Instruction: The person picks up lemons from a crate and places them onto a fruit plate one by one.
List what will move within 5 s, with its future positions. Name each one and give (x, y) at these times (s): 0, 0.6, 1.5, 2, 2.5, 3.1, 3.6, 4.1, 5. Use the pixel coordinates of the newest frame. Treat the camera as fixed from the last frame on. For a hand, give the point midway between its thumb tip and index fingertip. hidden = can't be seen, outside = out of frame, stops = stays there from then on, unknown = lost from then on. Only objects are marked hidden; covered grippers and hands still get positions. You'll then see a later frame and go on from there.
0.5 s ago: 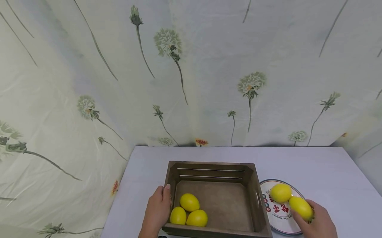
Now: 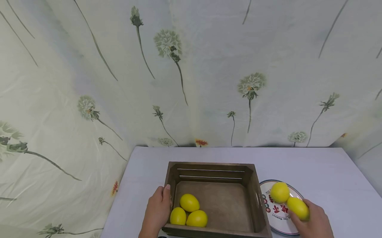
yellow lemon: (298, 208) (298, 211) (292, 213) stops
right hand: (299, 204) (299, 203) (298, 201) (304, 183) (287, 167) (227, 181) (199, 193) (192, 200) (196, 202)

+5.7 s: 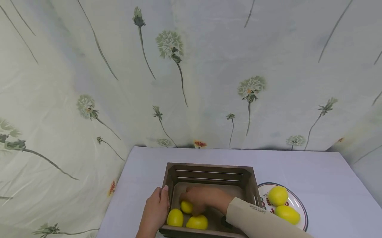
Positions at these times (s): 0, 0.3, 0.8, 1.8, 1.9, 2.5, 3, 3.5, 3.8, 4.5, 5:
yellow lemon: (187, 206) (187, 206) (188, 204) (188, 195) (188, 195) (195, 193) (218, 190) (268, 184) (279, 185) (266, 199) (265, 204)
right hand: (195, 205) (195, 205) (196, 203) (195, 194) (196, 194) (202, 192) (224, 189) (266, 183) (276, 183) (267, 195) (264, 199)

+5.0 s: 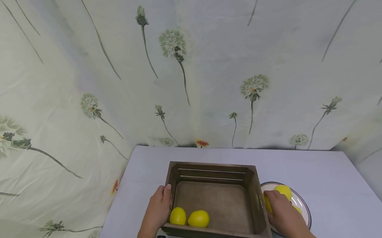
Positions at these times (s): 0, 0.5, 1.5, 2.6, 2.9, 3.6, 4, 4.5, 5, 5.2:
yellow lemon: (178, 216) (178, 216) (178, 216) (180, 219) (181, 219) (180, 214) (179, 211) (180, 207) (180, 205) (181, 204)
right hand: (267, 198) (269, 196) (199, 204) (190, 217) (192, 216) (190, 211) (189, 208) (190, 204) stops

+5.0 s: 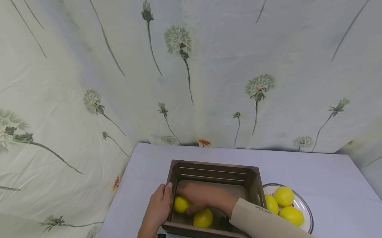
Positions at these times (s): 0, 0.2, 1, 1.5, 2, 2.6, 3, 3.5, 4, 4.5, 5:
yellow lemon: (181, 204) (182, 203) (183, 204) (208, 198) (240, 185) (294, 185) (306, 199) (304, 203) (301, 206) stops
right hand: (189, 202) (190, 201) (191, 202) (213, 197) (242, 184) (293, 181) (305, 192) (304, 199) (302, 202) (300, 204) (297, 188)

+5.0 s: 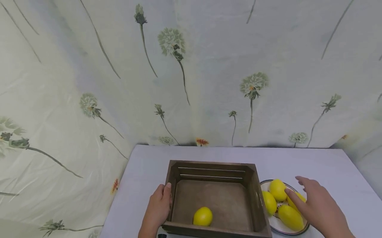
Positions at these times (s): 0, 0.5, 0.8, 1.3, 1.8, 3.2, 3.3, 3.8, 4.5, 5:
yellow lemon: (203, 216) (203, 216) (203, 216) (203, 216) (198, 218) (197, 214) (195, 211) (193, 205) (190, 199) (190, 196)
right hand: (294, 183) (245, 166) (208, 189) (201, 212) (199, 214) (205, 210) (204, 209) (200, 203) (196, 198) (195, 194)

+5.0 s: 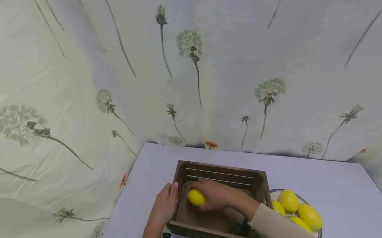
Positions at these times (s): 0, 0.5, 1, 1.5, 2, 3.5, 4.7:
yellow lemon: (197, 198) (196, 194) (196, 190) (198, 187) (202, 182) (289, 199) (312, 220)
right hand: (202, 196) (202, 192) (201, 189) (202, 186) (204, 181) (288, 193) (310, 212)

